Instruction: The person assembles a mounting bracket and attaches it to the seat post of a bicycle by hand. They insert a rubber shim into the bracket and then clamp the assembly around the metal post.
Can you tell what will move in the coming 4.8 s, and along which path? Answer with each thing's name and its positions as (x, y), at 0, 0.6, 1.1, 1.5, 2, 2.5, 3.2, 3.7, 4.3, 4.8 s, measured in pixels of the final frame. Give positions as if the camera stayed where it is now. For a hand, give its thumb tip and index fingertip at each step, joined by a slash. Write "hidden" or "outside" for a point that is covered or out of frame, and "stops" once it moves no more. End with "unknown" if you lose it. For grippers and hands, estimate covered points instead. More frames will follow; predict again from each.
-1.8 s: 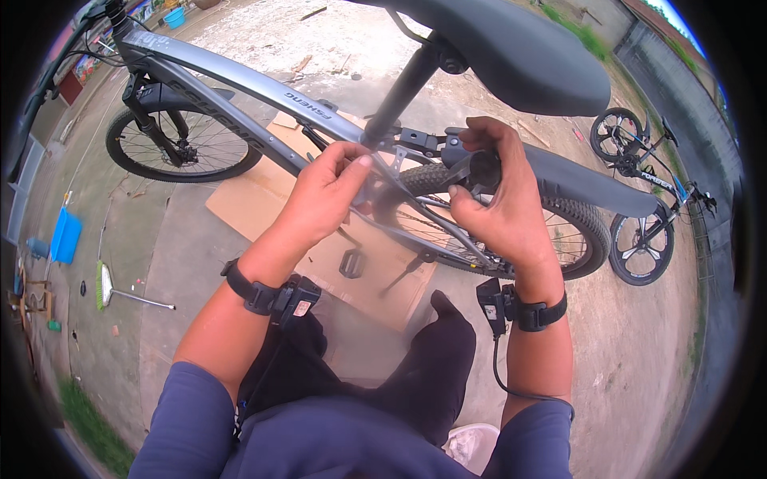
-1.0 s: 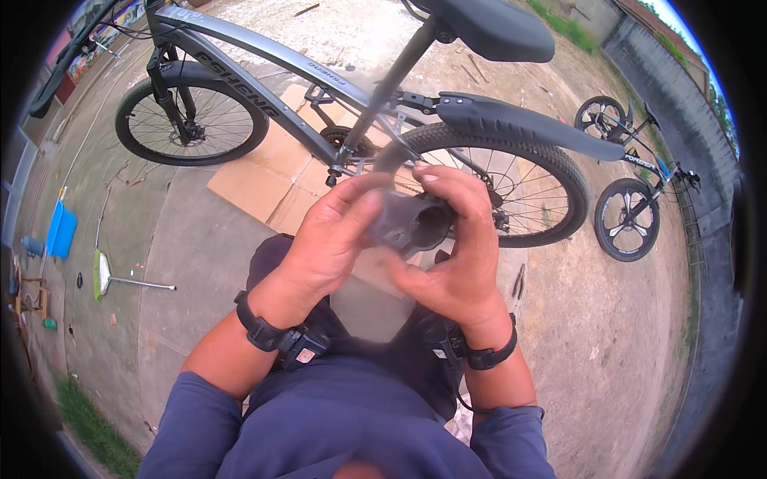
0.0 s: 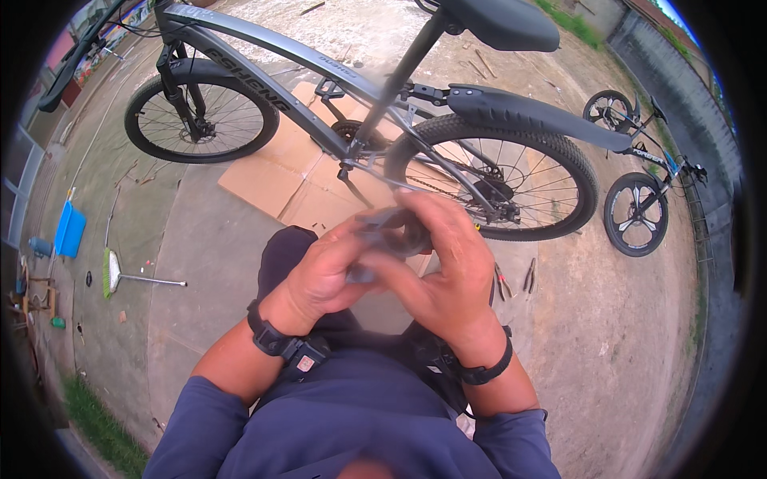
black plastic mounting bracket with red button: (399, 234) (386, 239) (387, 240) (388, 241) (392, 240) (393, 233) (388, 295) (366, 285) stops
black rubber shim strip: (361, 271) (348, 286) (352, 290) (352, 292) (352, 290) (355, 289) (354, 332) (339, 321) (331, 317) (338, 325)
left hand: (362, 235)/(398, 216) (352, 243)/(391, 227) (352, 249)/(391, 237) (356, 254)/(390, 240) (355, 251)/(391, 234) (362, 250)/(397, 234) (379, 315)/(386, 282) (359, 301)/(366, 278) (350, 295)/(357, 276) (358, 301)/(361, 279)
right hand: (378, 257)/(404, 194) (375, 260)/(400, 211) (366, 264)/(404, 218) (364, 265)/(403, 219) (364, 272)/(396, 213) (371, 261)/(393, 206) (388, 318)/(391, 277) (370, 301)/(377, 259) (365, 294)/(371, 256) (366, 293)/(373, 257)

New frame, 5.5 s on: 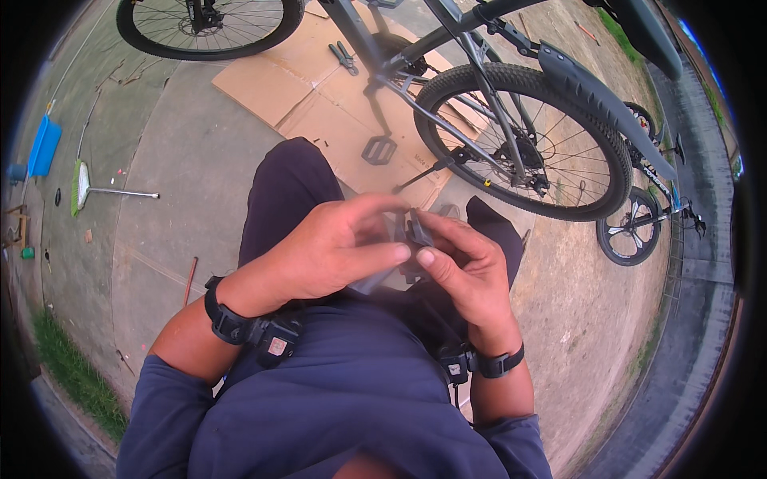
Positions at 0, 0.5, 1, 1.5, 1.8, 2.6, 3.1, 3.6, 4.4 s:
black plastic mounting bracket with red button: (415, 239) (418, 239) (424, 226) (423, 227) (395, 272) (440, 264) (445, 259) (447, 253) (435, 245)
black rubber shim strip: (368, 281) (364, 276) hidden hidden hidden hidden (405, 306) (410, 298) (378, 289)
left hand: (407, 253)/(407, 212) (403, 243)/(407, 205) (397, 263)/(410, 232) (402, 265)/(415, 244) (382, 288)/(386, 281) (415, 280)/(425, 270) (430, 283)/(434, 270) (435, 265)/(437, 265) (407, 250)/(426, 241)
right hand: (422, 254)/(419, 216) (429, 238)/(421, 202) (429, 227)/(430, 195) (425, 232)/(429, 204) (437, 232)/(434, 217) (464, 227)/(425, 223) (470, 231)/(445, 218) (474, 233)/(454, 213) (450, 266)/(469, 225)

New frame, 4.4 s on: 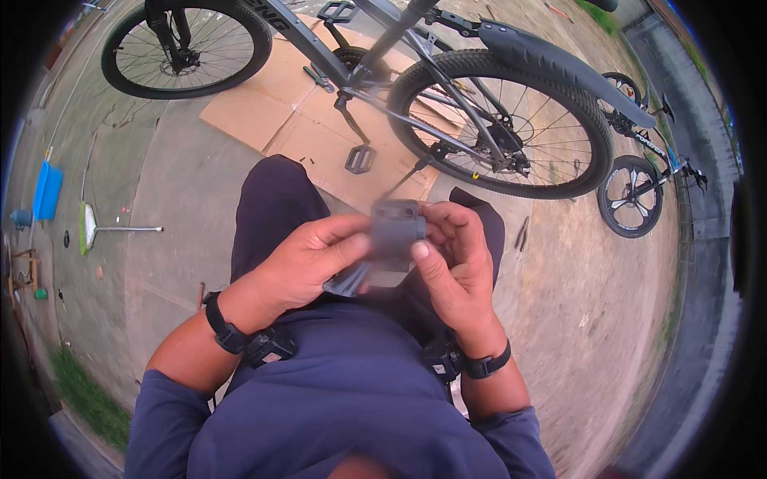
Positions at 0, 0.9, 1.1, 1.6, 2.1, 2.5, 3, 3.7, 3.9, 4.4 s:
black plastic mounting bracket with red button: (395, 231) (371, 226) (370, 226) (366, 218) (368, 211) (365, 213) (367, 224) (372, 226) (372, 223) (377, 219)
black rubber shim strip: (348, 280) (336, 278) (338, 274) (337, 268) (338, 262) (333, 262) (328, 269) (330, 279) stops
left hand: (368, 238)/(390, 230) (355, 237)/(352, 236) (354, 234)/(351, 231) (346, 232)/(345, 226) (347, 224)/(344, 218) (341, 225)/(350, 216) (343, 224)/(363, 214) (357, 240)/(373, 211) (358, 242)/(374, 212) (368, 235)/(377, 210)
right hand: (413, 249)/(427, 207) (390, 254)/(395, 246) (392, 249)/(396, 242) (385, 245)/(392, 242) (383, 240)/(389, 237) (381, 251)/(384, 237) (375, 256)/(394, 207) (363, 259)/(378, 206) (371, 256)/(381, 204) (385, 245)/(385, 206)

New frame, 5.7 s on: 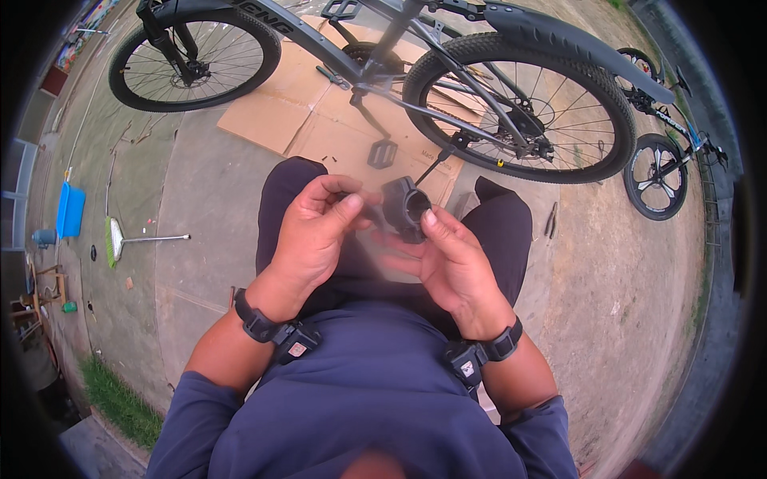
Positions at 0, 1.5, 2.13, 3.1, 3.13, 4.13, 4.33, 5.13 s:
black rubber shim strip: (363, 211) (379, 214) (385, 211) (373, 227) (373, 227) hidden hidden hidden
left hand: (356, 198)/(361, 185) (375, 225)/(389, 183) (374, 226)/(379, 189) (380, 229)/(389, 205) (381, 229)/(389, 205) (386, 219)/(391, 199) (382, 221)/(387, 202) (386, 222)/(394, 202)
right hand: (426, 213)/(404, 203) (413, 216)/(425, 185) (408, 219)/(425, 184) (405, 223)/(421, 187) (405, 223)/(421, 187) (397, 221)/(418, 188) (396, 222)/(415, 190) (402, 226)/(413, 193)

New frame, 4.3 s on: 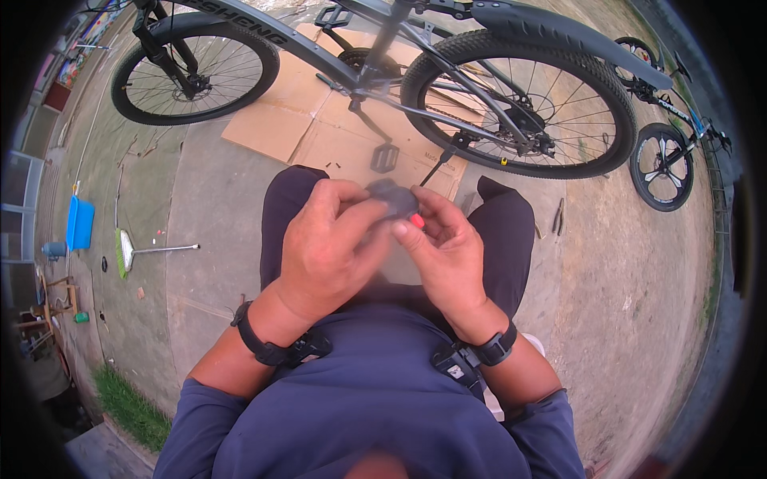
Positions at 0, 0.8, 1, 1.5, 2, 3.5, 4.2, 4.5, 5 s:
black plastic mounting bracket with red button: (395, 202) (397, 207) (399, 208) (396, 208) (397, 213) (393, 210) (397, 218) stops
left hand: (377, 226)/(380, 207) (381, 226)/(387, 206) (383, 227)/(392, 201) (386, 234)/(381, 208) (376, 227)/(382, 210) (385, 231)/(371, 186) (383, 236)/(379, 190) (387, 234)/(387, 192) (385, 230)/(383, 196)
right hand: (392, 226)/(412, 194) (399, 230)/(410, 197) (401, 230)/(409, 200) (404, 226)/(408, 195) (410, 225)/(405, 198) (401, 223)/(402, 197) (403, 231)/(401, 197) (401, 237)/(398, 205) (408, 231)/(402, 205)

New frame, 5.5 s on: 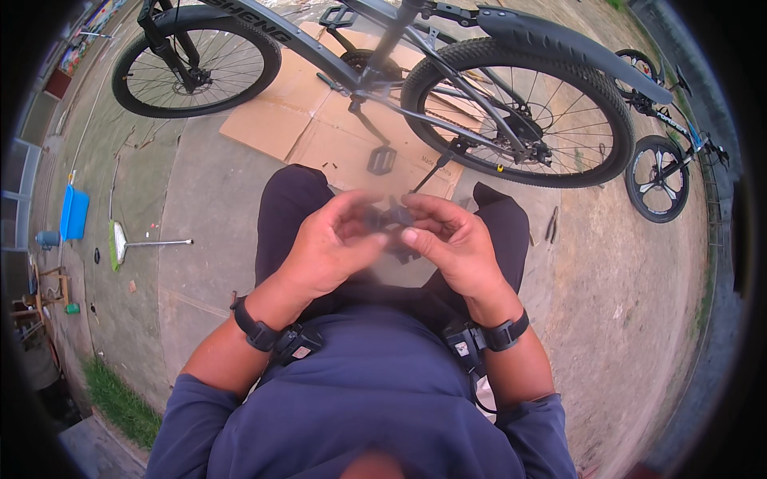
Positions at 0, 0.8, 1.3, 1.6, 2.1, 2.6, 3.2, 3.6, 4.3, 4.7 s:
black plastic mounting bracket with red button: (397, 225) (388, 224) (395, 225) (398, 232) (400, 247) (430, 208) (434, 116) (441, 51) (450, 5) outside
black rubber shim strip: (373, 219) hidden hidden hidden (373, 191) (290, 130) (385, 154) (396, 109) (430, 49) (443, 36)
left hand: (382, 237)/(380, 204) (392, 240)/(394, 224) (402, 242)/(400, 222) (399, 231)/(392, 227) (356, 196)/(355, 198) (291, 120)/(289, 123) (405, 107)/(412, 112) (425, 54)/(431, 53) (457, 3)/(456, 14) outside/(457, 5)
right hand: (405, 234)/(404, 202) (388, 226)/(397, 213) (413, 207)/(406, 208) (407, 218)/(402, 221) (413, 222)/(403, 240) (445, 184)/(422, 188) (441, 119)/(440, 106) (455, 38)/(449, 36) (468, 6)/(468, 7) outside

